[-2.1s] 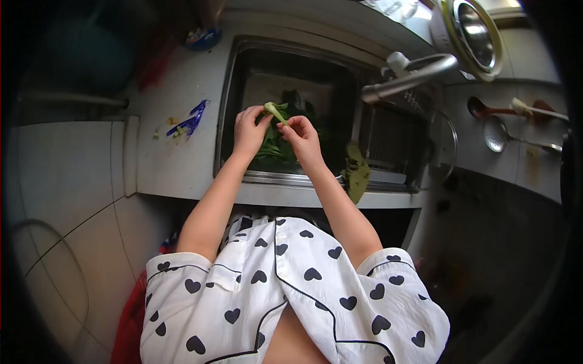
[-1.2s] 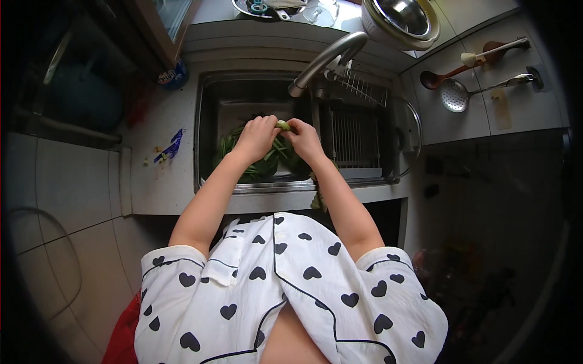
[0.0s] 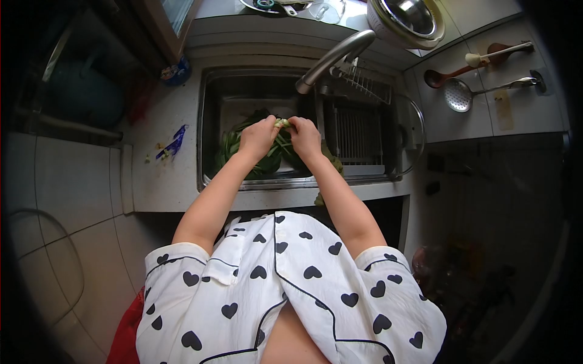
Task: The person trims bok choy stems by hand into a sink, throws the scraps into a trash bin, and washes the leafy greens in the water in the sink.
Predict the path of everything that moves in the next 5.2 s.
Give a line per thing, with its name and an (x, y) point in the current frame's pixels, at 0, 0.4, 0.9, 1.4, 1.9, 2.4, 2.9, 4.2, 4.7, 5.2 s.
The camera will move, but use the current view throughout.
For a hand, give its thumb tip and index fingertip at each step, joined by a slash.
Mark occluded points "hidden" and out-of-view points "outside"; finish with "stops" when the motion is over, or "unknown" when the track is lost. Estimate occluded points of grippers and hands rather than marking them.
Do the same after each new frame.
bok choy stalk: (281, 124) (281, 122) (283, 131) (292, 137) (296, 132) (311, 135) (305, 141) (210, 132) hidden hidden
left hand: (280, 125)/(271, 125) (287, 121)/(282, 125) (281, 135)/(276, 134) (294, 124)/(294, 126) (301, 131)/(293, 131) (309, 124)/(305, 111) (304, 136)/(301, 133) (206, 134)/(215, 136) (161, 164)/(157, 158) (222, 139)/(224, 134)
right hand: (290, 128)/(290, 123) (287, 127)/(289, 118) (291, 133)/(289, 124) (295, 129)/(292, 117) (300, 135)/(300, 130) (314, 129)/(314, 126) (309, 136)/(310, 135) (216, 138)/(211, 130) (214, 150)/(211, 147) (241, 139)/(251, 136)

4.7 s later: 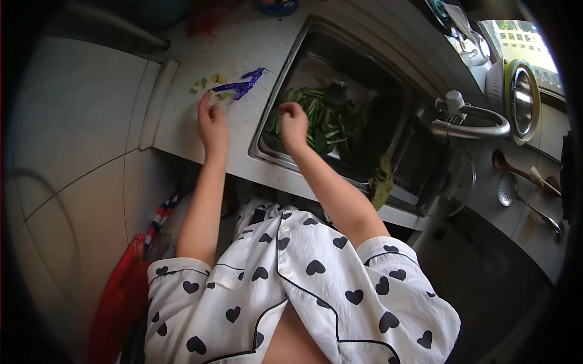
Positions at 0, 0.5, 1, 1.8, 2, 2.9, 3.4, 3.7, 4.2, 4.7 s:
bok choy stalk: hidden hidden (335, 109) (392, 136) (394, 139) (392, 142) (397, 139) (391, 138) (387, 139) (386, 136)
left hand: (216, 106)/(211, 95) (299, 105)/(301, 98) (333, 111)/(331, 102) (393, 131)/(388, 132) (407, 135)/(401, 135) (389, 142)/(388, 138) (395, 135)/(392, 133) (395, 146)/(393, 143) (387, 141)/(382, 136) (391, 140)/(385, 132)
right hand: (285, 114)/(281, 108) (307, 107)/(318, 108) (331, 113)/(333, 108) (393, 138)/(395, 132) (395, 139)/(394, 133) (392, 150)/(392, 136) (392, 143)/(403, 122) (387, 148)/(396, 125) (391, 143)/(389, 138) (385, 142)/(385, 135)

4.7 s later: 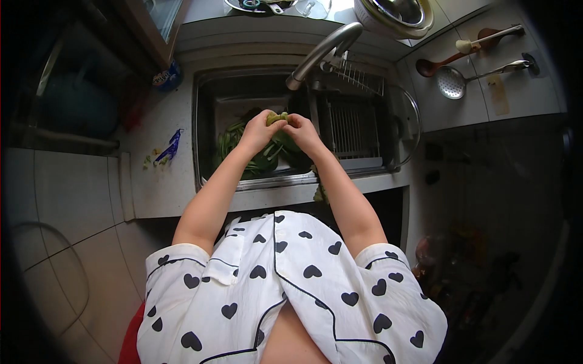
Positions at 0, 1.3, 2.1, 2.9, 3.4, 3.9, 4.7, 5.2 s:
bok choy stalk: (279, 121) (277, 127) (279, 129) (280, 129) (284, 132) (302, 122) (299, 116) (227, 125)
left hand: (280, 121)/(275, 119) (279, 128)/(278, 129) (280, 129)/(277, 130) (285, 122)/(284, 127) (283, 117)/(286, 121) (300, 120)/(301, 116) (291, 116)/(294, 121) (226, 125)/(225, 124)
right hand: (282, 126)/(282, 122) (284, 130)/(280, 134) (288, 131)/(285, 129) (288, 126)/(290, 125) (295, 120)/(295, 118) (304, 121)/(305, 119) (300, 119)/(302, 113) (231, 126)/(231, 125)

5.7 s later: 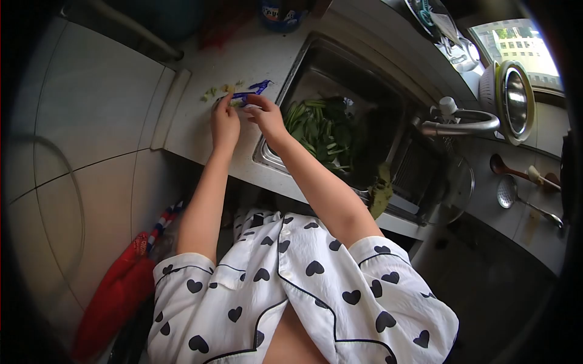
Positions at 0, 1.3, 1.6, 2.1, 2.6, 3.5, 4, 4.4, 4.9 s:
leafy bok choy bunch: hidden (323, 110) (366, 122) (387, 141) (390, 140) (390, 140) (396, 143) (404, 150) (400, 156)
left hand: (229, 106)/(230, 95) (310, 114)/(311, 105) (364, 127)/(360, 118) (383, 139)/(377, 133) (380, 136)/(377, 132) (384, 136)/(382, 130) (380, 137)/(375, 131) (399, 151)/(399, 144) (395, 150)/(388, 144)
right hand: (251, 108)/(248, 97) (315, 116)/(323, 106) (349, 128)/(360, 116) (381, 145)/(384, 135) (379, 143)/(385, 137) (381, 143)/(384, 138) (389, 142)/(393, 139) (396, 151)/(399, 146) (390, 157)/(394, 154)

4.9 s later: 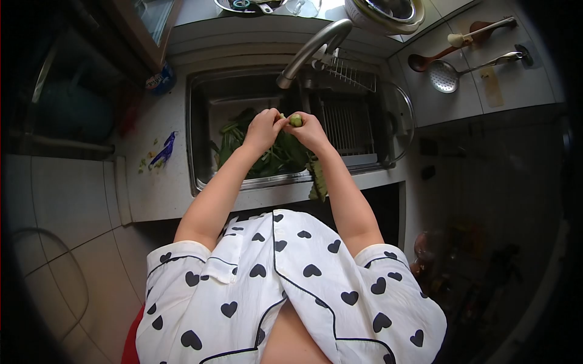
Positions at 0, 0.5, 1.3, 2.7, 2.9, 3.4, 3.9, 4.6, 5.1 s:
leafy bok choy bunch: (294, 121) (297, 118) (296, 119) (295, 123) (298, 120) (305, 114) (294, 117) (293, 121) (314, 126)
left hand: (284, 119)/(277, 119) (281, 114)/(274, 115) (281, 123)/(275, 125) (286, 122)/(284, 127) (282, 117)/(284, 123) (280, 117)/(283, 113) (295, 116)/(288, 116) (284, 122)/(277, 124) (302, 97)/(305, 107)
right hand: (285, 128)/(290, 123) (293, 123)/(301, 117) (290, 125)/(295, 120) (288, 125)/(291, 122) (287, 120)/(290, 118) (291, 115)/(302, 99) (285, 123)/(289, 110) (292, 126)/(294, 116) (307, 107)/(310, 106)

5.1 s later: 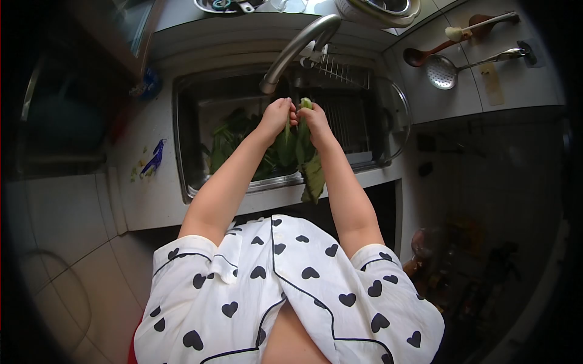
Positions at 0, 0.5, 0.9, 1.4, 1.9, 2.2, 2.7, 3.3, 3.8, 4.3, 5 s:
leafy bok choy bunch: (303, 127) (313, 117) (313, 115) (312, 114) (310, 115) (308, 115) (307, 115) (307, 117) (303, 131) (267, 145) (241, 158)
left hand: (290, 98)/(294, 109) (308, 82)/(314, 90) (304, 79)/(308, 86) (301, 79)/(305, 86) (299, 80)/(304, 87) (298, 81)/(302, 88) (296, 82)/(301, 88) (295, 83)/(300, 90) (298, 94)/(299, 101) (261, 121)/(263, 122) (231, 134)/(229, 134)
right hand: (296, 108)/(299, 107) (317, 81)/(316, 92) (314, 86)/(312, 88) (315, 86)/(313, 87) (315, 87)/(313, 88) (314, 87)/(312, 89) (314, 88)/(312, 90) (314, 89)/(312, 91) (309, 91)/(304, 102) (265, 134)/(262, 118) (233, 144)/(231, 126)

